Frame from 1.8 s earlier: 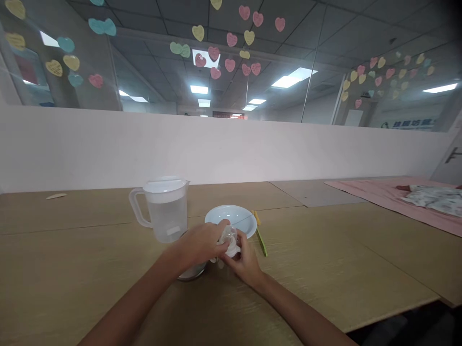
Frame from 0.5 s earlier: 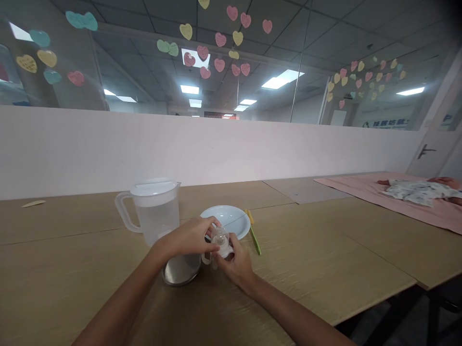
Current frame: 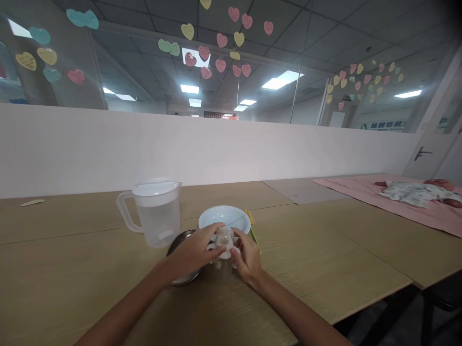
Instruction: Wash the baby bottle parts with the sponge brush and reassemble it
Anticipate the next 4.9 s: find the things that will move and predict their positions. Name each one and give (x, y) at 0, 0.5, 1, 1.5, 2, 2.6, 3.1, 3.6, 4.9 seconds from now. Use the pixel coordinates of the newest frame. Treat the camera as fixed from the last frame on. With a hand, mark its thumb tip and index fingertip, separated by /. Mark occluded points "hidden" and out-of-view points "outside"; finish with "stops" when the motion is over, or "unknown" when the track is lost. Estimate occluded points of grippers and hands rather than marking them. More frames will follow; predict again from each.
clear baby bottle with white handles: (224, 265) (220, 266) (219, 273) (225, 269) stops
clear dome bottle cap: (225, 237) (220, 244) (222, 248) (227, 242) (250, 212) (230, 228) (229, 231) (223, 226) (223, 226)
white screw collar ring: (224, 252) (220, 256) (221, 262) (225, 259) (227, 259) (227, 259) (228, 258) (224, 256) (233, 245)
silicone nipple with straw: hidden hidden hidden hidden (228, 249) (227, 249) (228, 248) (224, 246) (236, 237)
left hand: (228, 247)/(228, 229) (200, 279)/(201, 248) (225, 283)/(208, 245) (233, 275)/(222, 249) (231, 277)/(224, 250) (231, 278)/(224, 250) (233, 278)/(225, 251) (231, 275)/(223, 248) (234, 278)/(225, 249)
right hand: (231, 249)/(231, 232) (224, 253)/(222, 232) (219, 263)/(222, 236) (228, 258)/(226, 234) (246, 223)/(254, 203) (238, 236)/(228, 218) (235, 227)/(228, 228) (219, 268)/(215, 235) (240, 259)/(225, 237)

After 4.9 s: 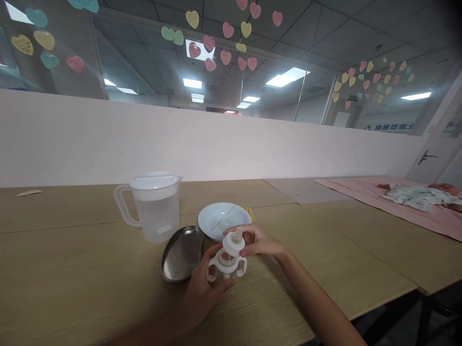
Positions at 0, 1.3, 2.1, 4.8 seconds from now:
white screw collar ring: (233, 244) (234, 223) (245, 232) (234, 225)
silicone nipple with straw: (237, 235) (235, 219) (247, 234) (233, 228)
left hand: (234, 279)/(225, 248) (232, 279)/(224, 249) (249, 240)/(249, 218) unknown
right hand: (241, 259)/(225, 236) (233, 226)/(234, 219) (242, 237)/(247, 218) (237, 225)/(238, 219)

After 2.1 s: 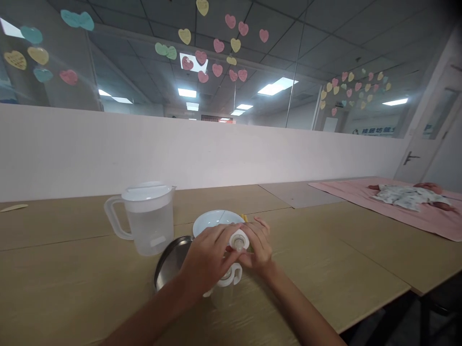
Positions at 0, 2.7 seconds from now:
white screw collar ring: (239, 241) (231, 233)
silicone nipple with straw: (238, 244) (224, 238)
right hand: (235, 247)/(240, 227) (233, 233)/(233, 227)

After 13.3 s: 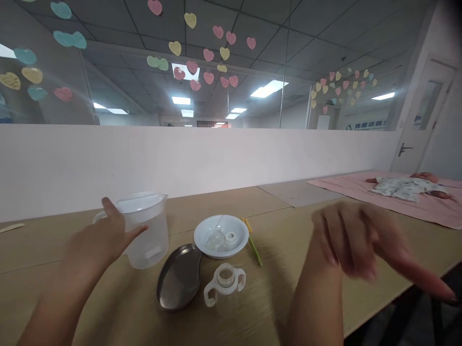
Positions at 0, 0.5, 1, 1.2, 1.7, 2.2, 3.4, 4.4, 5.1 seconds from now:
silicone nipple with straw: (223, 242) (221, 238) (220, 235) (220, 234) (203, 203) (196, 203) (206, 200) (210, 203) (193, 195)
yellow sponge brush with green handle: (253, 241) (253, 241) (256, 228) (261, 211) (229, 195) (220, 203) (236, 200) (239, 186) (220, 215)
left hand: (150, 220)/(104, 200) (230, 240)/(229, 245) (227, 246)/(221, 251) (223, 239)/(226, 238) (210, 209)/(209, 205) (197, 205)/(200, 201) (208, 205)/(210, 204) (211, 206)/(214, 204) (198, 197)/(201, 192)
right hand: (301, 217)/(289, 213) (254, 227)/(259, 228) (255, 234)/(257, 234) (261, 215)/(260, 216) (241, 201)/(239, 206) (234, 206)/(229, 208) (251, 206)/(246, 205) (251, 194)/(248, 192) (237, 215)/(233, 216)

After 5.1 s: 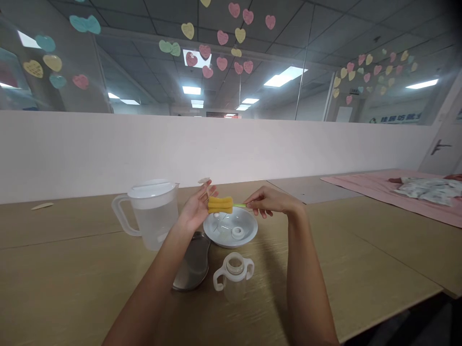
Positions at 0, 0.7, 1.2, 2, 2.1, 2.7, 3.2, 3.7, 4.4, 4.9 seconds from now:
clear dome bottle cap: (224, 232) (224, 232) (224, 232) (224, 229) (224, 228) (223, 220) (220, 213) (223, 203) (225, 196) (224, 199)
silicone nipple with straw: (205, 184) (209, 188) (191, 242) (197, 246) (197, 247) (202, 250) stops
yellow sponge brush with green handle: (233, 205) (242, 207) (247, 203) (248, 203) (248, 203) (248, 204) (243, 204) (240, 202) (241, 197) (242, 199)
left hand: (209, 187)/(212, 182) (209, 190)/(211, 188) (190, 249)/(193, 243) (233, 232)/(232, 229) (231, 232)/(231, 227) (226, 227)/(222, 223) (224, 215)/(220, 207) (226, 210)/(225, 186) (230, 205)/(227, 182) (225, 195)/(223, 185)
right hand: (248, 206)/(244, 208) (254, 210)/(251, 212) (265, 210)/(257, 205) (267, 210)/(259, 206) (267, 210)/(259, 206) (266, 210)/(258, 206) (263, 210)/(254, 206) (262, 209)/(253, 205) (263, 204)/(254, 200) (262, 206)/(254, 201)

